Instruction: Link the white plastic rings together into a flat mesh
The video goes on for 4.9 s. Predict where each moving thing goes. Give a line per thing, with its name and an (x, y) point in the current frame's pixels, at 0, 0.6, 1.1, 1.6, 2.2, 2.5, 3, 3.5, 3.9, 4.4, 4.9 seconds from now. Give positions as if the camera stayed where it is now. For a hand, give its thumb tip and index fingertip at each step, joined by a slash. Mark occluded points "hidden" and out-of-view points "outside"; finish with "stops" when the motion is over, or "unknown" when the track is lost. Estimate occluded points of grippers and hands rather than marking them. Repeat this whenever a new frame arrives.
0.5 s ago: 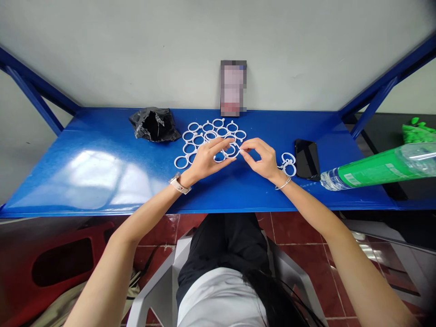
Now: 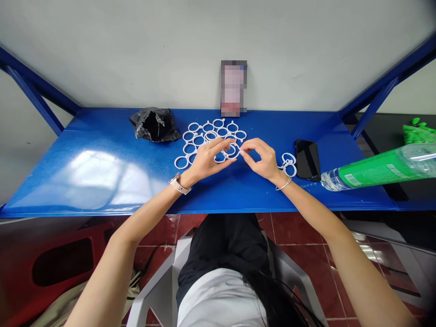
left hand: (235, 159)/(237, 141) (237, 159)/(237, 141) (240, 164)/(239, 149) (240, 167)/(240, 154) (240, 166)/(240, 153) (240, 164)/(240, 148) (237, 161)/(237, 145) (237, 162)/(237, 144) (238, 164)/(238, 145) (239, 161)/(237, 142) (238, 159)/(239, 140)
right hand: (242, 153)/(240, 152) (239, 154)/(236, 150) (234, 161)/(231, 155) (235, 161)/(229, 160) (235, 161)/(229, 160) (238, 156)/(232, 154) (238, 154)/(239, 152) (239, 155)/(236, 154) (240, 156)/(237, 156) (240, 153)/(237, 153) (241, 150)/(238, 154)

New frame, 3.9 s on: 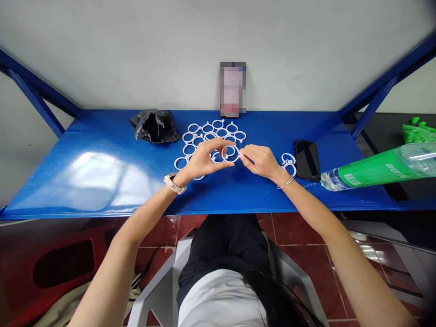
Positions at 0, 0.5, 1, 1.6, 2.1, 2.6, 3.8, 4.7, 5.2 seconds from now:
white plastic ring: (230, 153) (231, 152) (232, 150) (232, 151) (233, 151) (233, 152) (230, 149) (235, 164) (234, 162)
white plastic ring: (288, 159) (288, 159) (288, 159) (288, 159) (288, 159) (288, 159) (288, 159) (288, 159) (257, 154)
left hand: (238, 165)/(237, 146) (239, 161)/(236, 143) (237, 159)/(238, 141) (237, 160)/(238, 138) (237, 160)/(236, 142) (236, 160)/(238, 146) (235, 158)/(237, 137) (237, 170)/(235, 163) (235, 166)/(232, 163)
right hand: (239, 157)/(236, 156) (240, 153)/(237, 154) (241, 151)/(238, 154) (241, 148)/(241, 157) (245, 144)/(241, 154) (240, 149)/(247, 157) (238, 153)/(238, 156) (281, 144)/(287, 152) (257, 156)/(260, 159)

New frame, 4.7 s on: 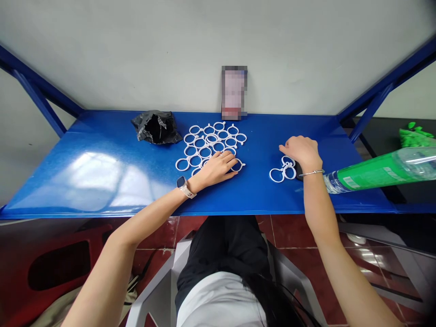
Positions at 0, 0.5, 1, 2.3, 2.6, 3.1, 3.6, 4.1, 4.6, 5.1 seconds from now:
white plastic ring: (288, 162) (258, 156) (237, 152) (236, 149) (235, 151) (233, 151) (233, 152) (234, 152) (234, 151) (237, 150)
left hand: (238, 172)/(236, 165) (235, 168)/(232, 165) (237, 161)/(237, 152) (239, 162)/(237, 140) (239, 161)/(236, 144) (238, 160)/(235, 145) (239, 162)/(236, 145) (238, 162)/(237, 145) (240, 161)/(237, 144) (235, 153)/(235, 152)
right hand: (281, 146)/(287, 155) (258, 158)/(260, 161) (240, 158)/(238, 159) (247, 149)/(242, 148) (245, 150)/(241, 150) (244, 152)/(240, 150) (245, 152)/(240, 151) (245, 152)/(240, 152) (244, 152)/(239, 149) (245, 149)/(241, 146)

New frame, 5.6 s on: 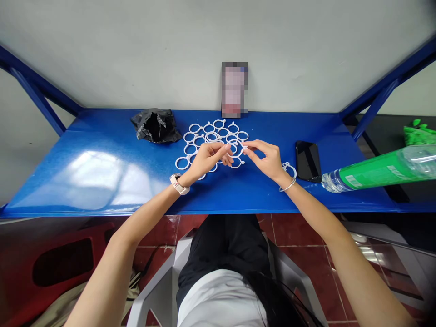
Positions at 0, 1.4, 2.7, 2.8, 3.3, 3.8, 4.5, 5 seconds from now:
left hand: (233, 145)/(233, 157) (239, 163)/(239, 141) (240, 162)/(239, 142) (240, 162)/(239, 142) (239, 161)/(238, 141) (239, 161)/(238, 140) (241, 166)/(235, 150) (239, 160)/(238, 140)
right hand: (243, 150)/(239, 147) (244, 151)/(241, 150) (243, 153)/(243, 154) (243, 152)/(243, 154) (243, 152)/(241, 148) (243, 151)/(242, 151) (242, 154)/(242, 158) (242, 150)/(241, 150)

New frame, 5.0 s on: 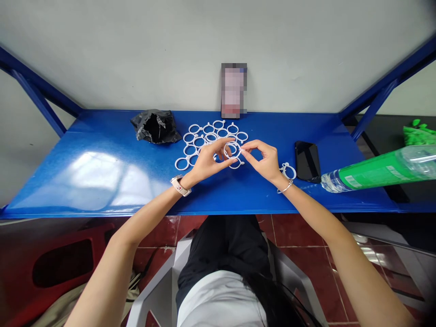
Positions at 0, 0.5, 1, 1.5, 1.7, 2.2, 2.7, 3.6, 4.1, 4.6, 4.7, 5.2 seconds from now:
white plastic ring: (232, 150) (235, 146) (235, 148) (234, 150) (236, 152) (240, 157) (236, 153) (230, 150) (235, 153) (247, 153) stops
left hand: (238, 161)/(237, 140) (236, 155)/(234, 142) (233, 149)/(230, 152) (232, 145)/(228, 155) (235, 149)/(229, 158) (241, 162)/(235, 165) (238, 158)/(235, 154) (234, 152)/(234, 142) (234, 154)/(236, 146) (235, 153)/(235, 150) (235, 154)/(236, 155) (242, 177)/(250, 167)
right hand: (241, 151)/(241, 150) (245, 146)/(245, 145) (244, 148)/(241, 144) (243, 148)/(241, 147) (244, 146)/(242, 145) (240, 150)/(237, 146) (238, 157)/(236, 153) (238, 158)/(232, 143) (239, 151)/(234, 144) (246, 147)/(243, 147) (248, 148)/(245, 149) (266, 151)/(264, 148)

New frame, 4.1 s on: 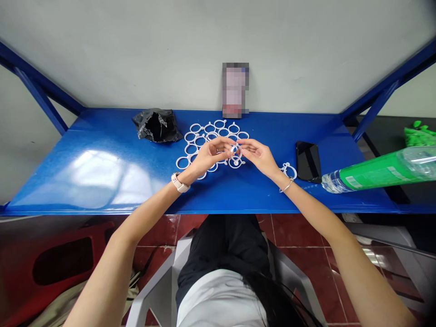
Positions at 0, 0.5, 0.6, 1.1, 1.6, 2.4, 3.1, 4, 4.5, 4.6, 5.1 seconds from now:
white plastic ring: (236, 153) (248, 153) (249, 153) (248, 153) (241, 153) (240, 155) (234, 155) hidden hidden hidden hidden
white plastic ring: (279, 173) (279, 173) (279, 173) (279, 173) (279, 173) (255, 153) (246, 157) (236, 156) (236, 151) (236, 150) (233, 152)
white plastic ring: (290, 173) (290, 173) (290, 173) (290, 173) (290, 173) (263, 155) (251, 165) (246, 158) (262, 144) (262, 148) (265, 153)
left hand: (235, 153)/(237, 145) (236, 152)/(236, 150) (236, 154)/(237, 155) (243, 177)/(250, 167) (241, 172)/(244, 160) (238, 169)/(242, 156) (239, 166)/(245, 157) (236, 161)/(232, 158) (236, 154)/(232, 159) (236, 153)/(232, 158) (232, 144)/(224, 162)
right hand: (240, 150)/(235, 143) (247, 147)/(244, 147) (248, 148)/(246, 148) (266, 151)/(265, 148) (277, 170)/(272, 162) (259, 147)/(258, 149) (246, 153)/(248, 155) (247, 156)/(243, 152) (260, 139)/(253, 140) (262, 143)/(256, 141) (265, 144)/(261, 143)

